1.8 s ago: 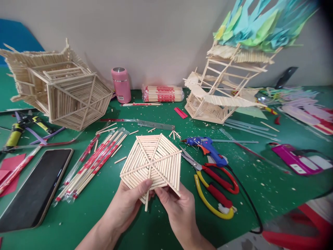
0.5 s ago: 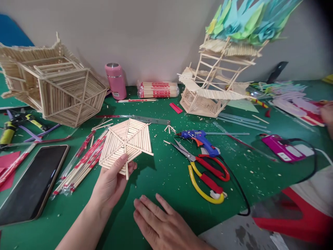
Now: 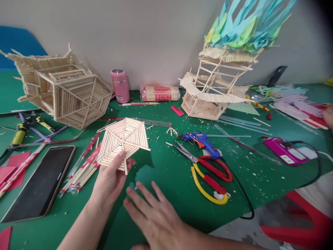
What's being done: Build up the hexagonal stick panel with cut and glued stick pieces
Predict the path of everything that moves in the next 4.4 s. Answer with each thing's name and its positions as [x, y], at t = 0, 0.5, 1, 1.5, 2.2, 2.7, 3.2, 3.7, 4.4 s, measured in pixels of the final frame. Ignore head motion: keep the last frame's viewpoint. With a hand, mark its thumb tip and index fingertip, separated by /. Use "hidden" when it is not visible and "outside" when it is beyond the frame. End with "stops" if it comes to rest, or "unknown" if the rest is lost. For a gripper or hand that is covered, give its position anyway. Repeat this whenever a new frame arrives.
hexagonal stick panel: [123, 141] [116, 140] [109, 139] [132, 145] [145, 152] [146, 153] [147, 154] [146, 154] [151, 175]
left hand: [129, 150]/[125, 152] [123, 148]/[118, 142] [117, 147]/[113, 144] [134, 154]/[132, 149] [145, 161]/[146, 158] [147, 164]/[142, 147] [147, 166]/[142, 149] [146, 165]/[143, 150] [132, 174]/[130, 170]
right hand: [130, 248]/[126, 197] [142, 185]/[148, 159] [137, 175]/[147, 149] [155, 209]/[152, 177] [176, 171]/[173, 162] [154, 170]/[154, 178] [154, 170]/[153, 182] [167, 170]/[161, 172] [173, 177]/[173, 181]

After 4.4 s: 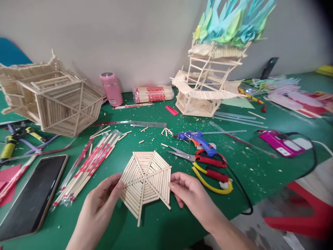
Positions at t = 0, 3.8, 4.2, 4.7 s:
wooden chopstick: hidden [167, 176] [129, 147] [84, 147]
wooden chopstick: hidden [169, 172] [158, 171] [131, 157]
left hand: [125, 181]/[125, 175] [125, 209]/[132, 197] [109, 184]/[113, 186] [76, 185]/[79, 181]
right hand: [167, 181]/[168, 184] [205, 142]/[184, 148] [192, 141]/[173, 144] [134, 168]/[126, 163]

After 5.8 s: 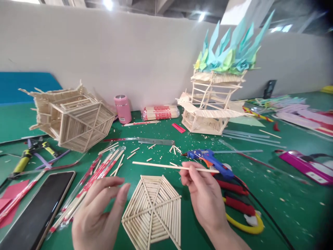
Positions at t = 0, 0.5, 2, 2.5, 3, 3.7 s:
scissors with red and yellow handles: [230, 198] [230, 198] [230, 198] [230, 198] [230, 198] [221, 191]
blue hot glue gun: [209, 159] [209, 159] [209, 159] [211, 160] [218, 147] [210, 151]
wooden chopstick: [176, 167] [128, 194] [115, 211] [118, 211] [120, 211] [114, 212]
left hand: [125, 189]/[127, 195] [121, 173]/[128, 181] [134, 208]/[133, 193] unknown
right hand: [189, 167]/[182, 166] [152, 222]/[139, 210] [230, 189]/[221, 181] [224, 169]/[221, 165] [228, 152]/[227, 147] [233, 193]/[224, 184]

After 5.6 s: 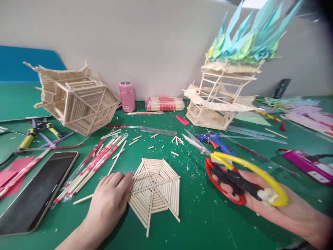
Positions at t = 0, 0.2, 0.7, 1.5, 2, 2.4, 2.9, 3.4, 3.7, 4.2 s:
scissors with red and yellow handles: [225, 169] [224, 161] [205, 167] [201, 169] [199, 169] stops
wooden chopstick: [117, 188] [117, 188] [126, 191] [120, 233] [121, 229] [120, 229] [119, 228] stops
left hand: [130, 182]/[133, 175] [131, 182]/[133, 175] [136, 190]/[140, 181] [142, 237]/[145, 219] [142, 237]/[147, 215] [143, 236]/[146, 216] [142, 228]/[145, 215] [143, 224]/[145, 212] [144, 225]/[146, 213] [145, 224]/[147, 214]
right hand: [240, 172]/[221, 169] [221, 165]/[208, 160] [193, 177]/[194, 158] [192, 178]/[191, 157] stops

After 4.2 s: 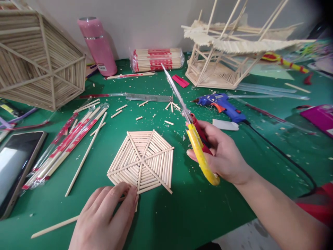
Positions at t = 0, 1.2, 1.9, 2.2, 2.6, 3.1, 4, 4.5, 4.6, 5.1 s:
scissors with red and yellow handles: [196, 139] [196, 139] [195, 139] [199, 139] [194, 151] [182, 166] [176, 180] [183, 189] [184, 191] [187, 194]
wooden chopstick: [100, 208] [103, 206] [103, 207] [101, 209] [97, 153] [101, 146] [98, 164] [118, 182] [114, 176] [122, 173]
left hand: [130, 202]/[135, 190] [131, 199]/[138, 190] [133, 199]/[138, 191] [126, 203]/[134, 191] [103, 139]/[111, 145] [110, 127]/[119, 138] [108, 160]/[122, 167] [127, 182]/[141, 175] [124, 180]/[140, 176] [127, 174]/[146, 169]
right hand: [187, 152]/[187, 127] [186, 152]/[186, 126] [186, 153]/[187, 127] [188, 151]/[188, 123] [187, 161]/[187, 128] [181, 184]/[178, 144] [176, 200]/[169, 162] unknown

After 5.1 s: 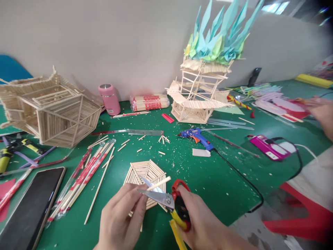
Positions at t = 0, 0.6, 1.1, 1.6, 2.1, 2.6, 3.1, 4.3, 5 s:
scissors with red and yellow handles: [177, 210] [177, 207] [175, 205] [174, 203] [174, 200] [175, 201] [176, 202] [189, 196] [199, 174]
wooden chopstick: [139, 196] [136, 197] [137, 194] [135, 193] [136, 189] [137, 190] [138, 191] [119, 192] [136, 229]
left hand: [141, 196]/[152, 192] [144, 194]/[155, 192] [142, 191]/[149, 189] [140, 188]/[146, 191] [143, 186]/[148, 188] [143, 186]/[146, 191] [145, 189]/[149, 193] [127, 179]/[130, 190] [158, 219]/[160, 225]
right hand: [178, 223]/[176, 207] [176, 219]/[174, 203] [175, 216]/[175, 205] [173, 214]/[171, 202] [172, 215]/[170, 202] [175, 215]/[172, 200] [178, 217]/[173, 203] [185, 199]/[182, 188] [171, 220]/[174, 228]

